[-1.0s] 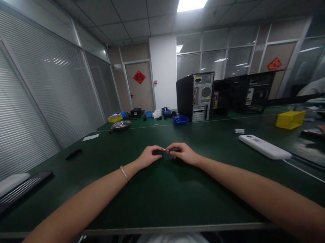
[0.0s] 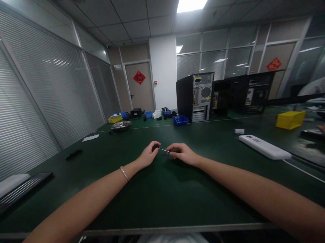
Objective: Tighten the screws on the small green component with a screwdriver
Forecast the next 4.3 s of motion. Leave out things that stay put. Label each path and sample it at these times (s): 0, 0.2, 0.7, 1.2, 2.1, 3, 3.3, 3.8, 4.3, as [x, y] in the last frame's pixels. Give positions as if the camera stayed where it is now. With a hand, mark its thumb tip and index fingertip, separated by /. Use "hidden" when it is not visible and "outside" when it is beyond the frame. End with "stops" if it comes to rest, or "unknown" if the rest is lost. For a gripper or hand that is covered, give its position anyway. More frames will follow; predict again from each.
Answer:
small screwdriver: [168, 152] [168, 151] [168, 150] [162, 156] [167, 142] [168, 141] [168, 141] stops
tiny green circuit board: hidden hidden [158, 159] [158, 159] [162, 145] [163, 145] [162, 145] [160, 146] [160, 146]
right hand: [169, 154]/[166, 152] [170, 154]/[165, 152] [170, 153]/[166, 150] [160, 162]/[158, 157] [163, 147]/[163, 145] [164, 145]/[164, 145] [164, 145]/[164, 145] [162, 148]/[162, 147] [162, 147]/[162, 146]

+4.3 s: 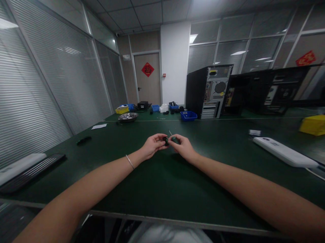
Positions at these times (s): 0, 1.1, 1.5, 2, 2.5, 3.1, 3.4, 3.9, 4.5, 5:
small screwdriver: [174, 138] [174, 139] [174, 138] [174, 140] [175, 141] [171, 145] stops
small black component housing: [166, 141] [144, 128] [162, 140] [160, 143] stops
left hand: [166, 144]/[166, 136] [144, 129]/[146, 127] [162, 138]/[166, 137] [165, 147]/[167, 142] [164, 145]/[166, 141] [165, 147]/[167, 143] stops
right hand: [169, 142]/[169, 141] [169, 142]/[169, 143] [170, 140]/[170, 140] [173, 142]/[169, 137] [173, 144]/[169, 142] [169, 145]/[171, 148] stops

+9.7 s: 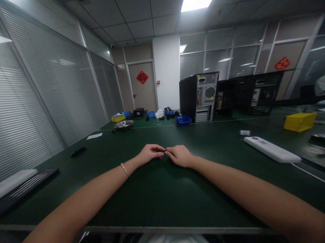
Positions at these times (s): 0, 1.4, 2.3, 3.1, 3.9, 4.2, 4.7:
small black component housing: [161, 151] [156, 146] [154, 142] [159, 146] [159, 147] stops
left hand: [164, 155]/[166, 150] [160, 149]/[158, 145] [158, 146]/[157, 142] [160, 148]/[161, 144] stops
right hand: [167, 154]/[169, 156] [168, 149]/[167, 147] [168, 149]/[166, 146] [168, 150]/[166, 149] [168, 151]/[166, 151] stops

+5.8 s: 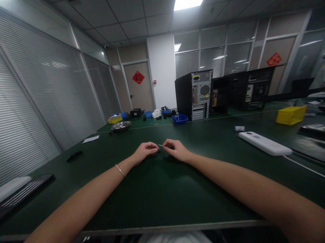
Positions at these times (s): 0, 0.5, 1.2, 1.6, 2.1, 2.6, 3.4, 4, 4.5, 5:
small screwdriver: [165, 146] [165, 146] [166, 147] [170, 149] [169, 152] [169, 150] [166, 148] stops
tiny green circuit board: hidden hidden hidden [165, 157] [165, 158] [167, 157] [161, 150] [160, 149] [160, 148] hidden
left hand: [157, 150]/[159, 149] [159, 153]/[161, 154] [158, 161]/[161, 153] [156, 160]/[160, 150] [155, 158]/[159, 148] [155, 157]/[159, 147] [159, 157]/[161, 147] [162, 157]/[161, 147] [162, 156]/[161, 146] [160, 149]/[161, 146]
right hand: [164, 149]/[163, 149] [164, 149]/[163, 149] [165, 151]/[163, 150] [171, 158]/[168, 155] [169, 159]/[166, 157] [169, 157]/[165, 154] [163, 154]/[162, 149] stops

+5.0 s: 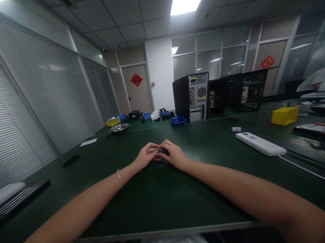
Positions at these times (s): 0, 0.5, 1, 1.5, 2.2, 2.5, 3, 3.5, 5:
small black component housing: [155, 149] [152, 143] [136, 140] [141, 141] [153, 148] [154, 149] [154, 149] [154, 149] [153, 152]
left hand: [159, 152]/[159, 148] [153, 146]/[153, 140] [137, 141]/[138, 139] [142, 141]/[144, 139] [156, 150]/[158, 146] [157, 152]/[159, 148] [156, 152]/[159, 147] [156, 152]/[158, 147] [156, 154]/[159, 150]

